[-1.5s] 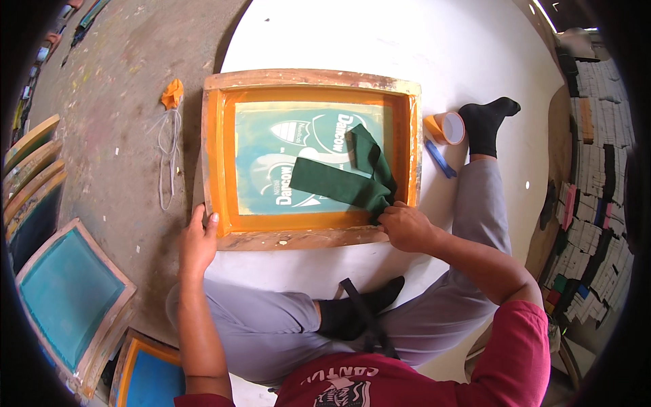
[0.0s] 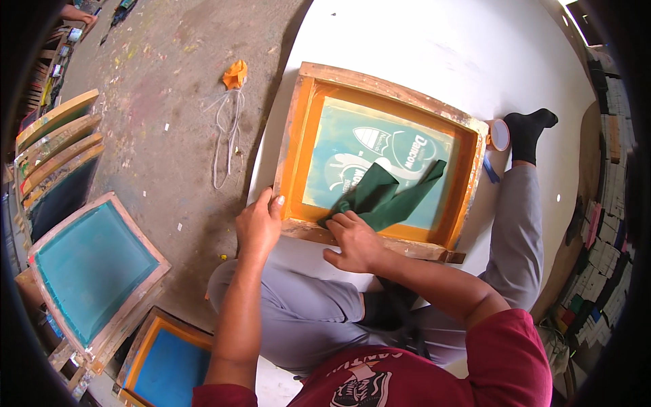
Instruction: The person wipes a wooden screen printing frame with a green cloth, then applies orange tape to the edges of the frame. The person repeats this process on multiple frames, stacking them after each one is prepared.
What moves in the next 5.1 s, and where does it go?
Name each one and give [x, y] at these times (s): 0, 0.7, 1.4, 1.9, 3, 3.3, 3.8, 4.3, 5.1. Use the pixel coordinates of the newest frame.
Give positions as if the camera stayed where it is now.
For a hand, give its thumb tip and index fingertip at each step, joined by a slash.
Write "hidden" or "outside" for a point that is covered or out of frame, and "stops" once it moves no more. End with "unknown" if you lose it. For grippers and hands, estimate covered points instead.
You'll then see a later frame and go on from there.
green cloth: [381, 198] [366, 191] [377, 186] [387, 186] [352, 178] [374, 171] [424, 162] [411, 146] [401, 149]
right hand: [329, 252]/[331, 225] [311, 231]/[313, 225] [329, 240]/[342, 228] [371, 246]/[386, 228] [301, 210]/[301, 208] [357, 202]/[353, 195] [459, 138]/[458, 133] [409, 156]/[410, 155] [391, 186]/[390, 181]

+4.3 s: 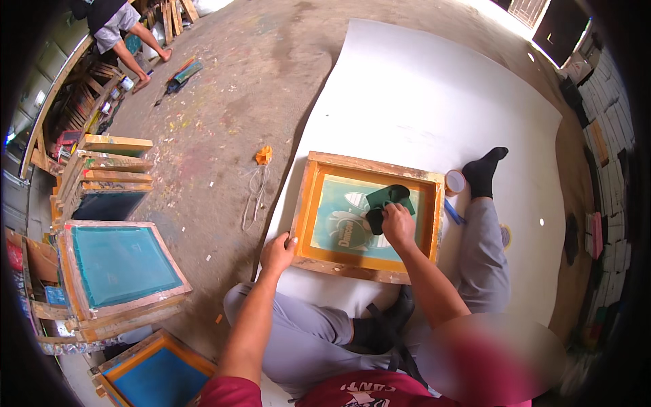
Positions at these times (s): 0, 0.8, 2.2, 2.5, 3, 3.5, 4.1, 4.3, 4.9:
green cloth: [387, 205] [382, 209] [453, 207] [452, 209] [435, 201] [434, 193] [439, 214] [431, 230] [428, 196]
right hand: [386, 212]/[387, 211] [376, 237]/[375, 235] [452, 229]/[453, 224] [451, 226]/[452, 220] [432, 215]/[434, 207] [435, 200]/[434, 199] [434, 232]/[433, 229] [430, 244]/[431, 241] [435, 198]/[436, 196]

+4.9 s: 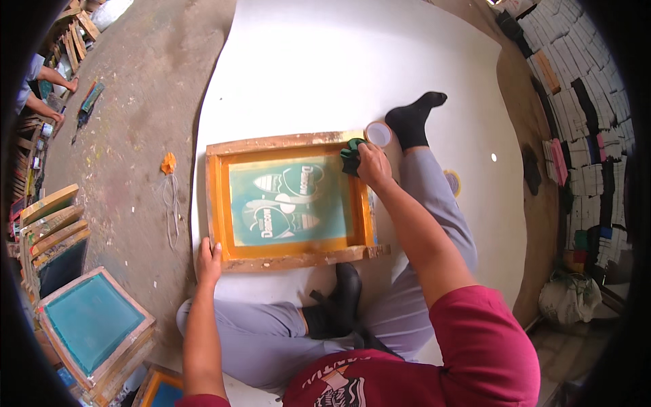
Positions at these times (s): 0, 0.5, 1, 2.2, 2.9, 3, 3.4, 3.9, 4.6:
green cloth: [352, 156] [368, 223] [280, 242] [221, 252] [261, 273] [278, 261] [322, 231] [235, 235] [337, 227]
left hand: [218, 245]/[209, 239] [220, 240]/[211, 234] [221, 241]/[218, 234] [214, 237]/[226, 238] [213, 235]/[219, 232] [220, 240]/[216, 235] [229, 253]/[217, 238] [231, 254]/[223, 235] [226, 253]/[216, 235]
right hand: [361, 157]/[361, 154] [376, 233]/[373, 229] [293, 245]/[294, 238] [237, 262]/[230, 259] [275, 267]/[273, 260] [295, 248]/[295, 241] [337, 234]/[334, 231] [246, 245]/[245, 243] [353, 236]/[351, 230]

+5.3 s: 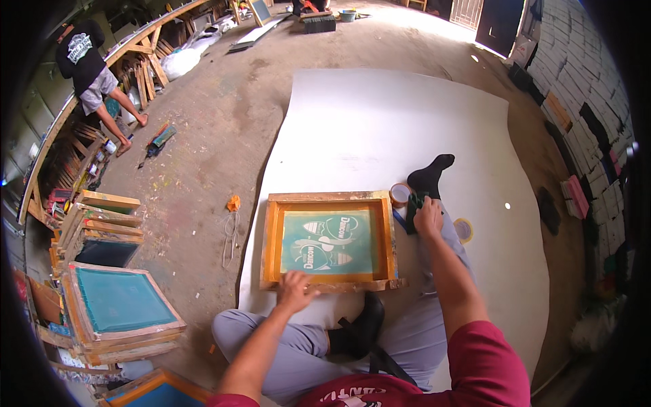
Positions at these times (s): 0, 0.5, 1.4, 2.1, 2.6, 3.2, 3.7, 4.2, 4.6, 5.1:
orange-taped wooden screen frame with logo design: [328, 242] [327, 238] [313, 217] [316, 214] [280, 211] [128, 323] outside outside outside [150, 400]
left hand: [317, 292]/[311, 276] [323, 292]/[323, 280] [317, 235]/[281, 220] [230, 187]/[237, 178] [185, 217]/[192, 205] [114, 395]/[106, 380] outside outside outside outside
right hand: [417, 207]/[425, 198] [386, 246]/[396, 244] [351, 168]/[338, 146] [369, 249]/[398, 230] [363, 206]/[376, 193] [169, 250]/[166, 218] [140, 361]/[125, 345] [155, 395]/[127, 381] outside outside

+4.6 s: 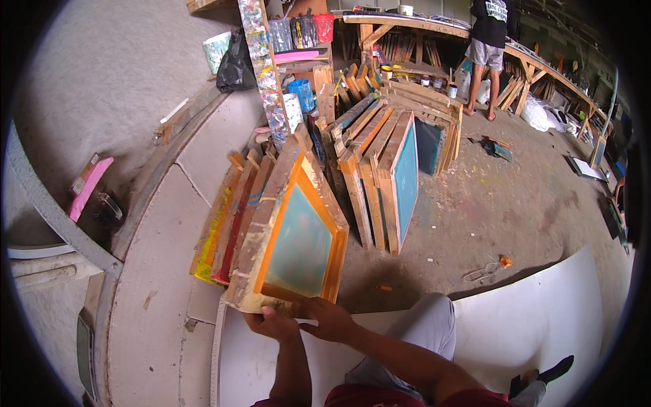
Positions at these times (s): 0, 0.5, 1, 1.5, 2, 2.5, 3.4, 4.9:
orange-taped wooden screen frame with logo design: [293, 236] [303, 228] [304, 230] [300, 231] [296, 238] stops
wooden screen frame with teal mesh: [404, 178] [404, 178] [404, 178] [404, 178] [404, 178] [404, 178] [440, 167] [487, 214]
left hand: [264, 311]/[252, 293] [298, 282]/[278, 277] [297, 282]/[277, 276] [295, 280]/[282, 276] [288, 290]/[270, 281] [354, 288]/[336, 267] [436, 228]/[424, 212] [446, 154]/[444, 146]
right hand: [300, 323]/[299, 301] [317, 300]/[317, 294] [318, 302]/[318, 291] [316, 296]/[316, 290] [310, 304]/[312, 297] [350, 262]/[358, 236] [419, 196]/[438, 180] [523, 239]/[545, 225]

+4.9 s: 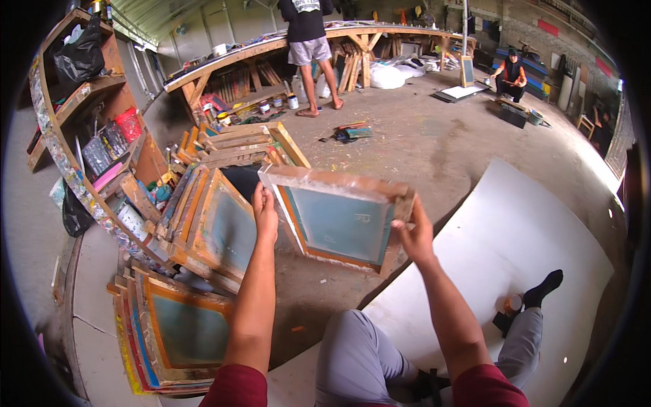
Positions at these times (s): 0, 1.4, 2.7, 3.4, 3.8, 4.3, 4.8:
wooden screen frame with teal mesh: [336, 222] [460, 272] [452, 288] [463, 287] [465, 290] [480, 287] [480, 287]
roll of orange tape: [513, 303] [513, 303] [513, 303] [513, 303] [512, 300] [499, 292] [478, 304]
left hand: [266, 189]/[265, 180] [413, 263]/[403, 269] [425, 333]/[420, 344] [399, 302]/[387, 300] [399, 316]/[386, 313] [428, 291]/[424, 287] [468, 283]/[471, 283]
right hand: [391, 222]/[413, 191] [465, 244]/[476, 238] [482, 296]/[497, 287] [467, 325]/[477, 320] [498, 312]/[503, 306] [496, 306]/[494, 305] [486, 314]/[490, 310]

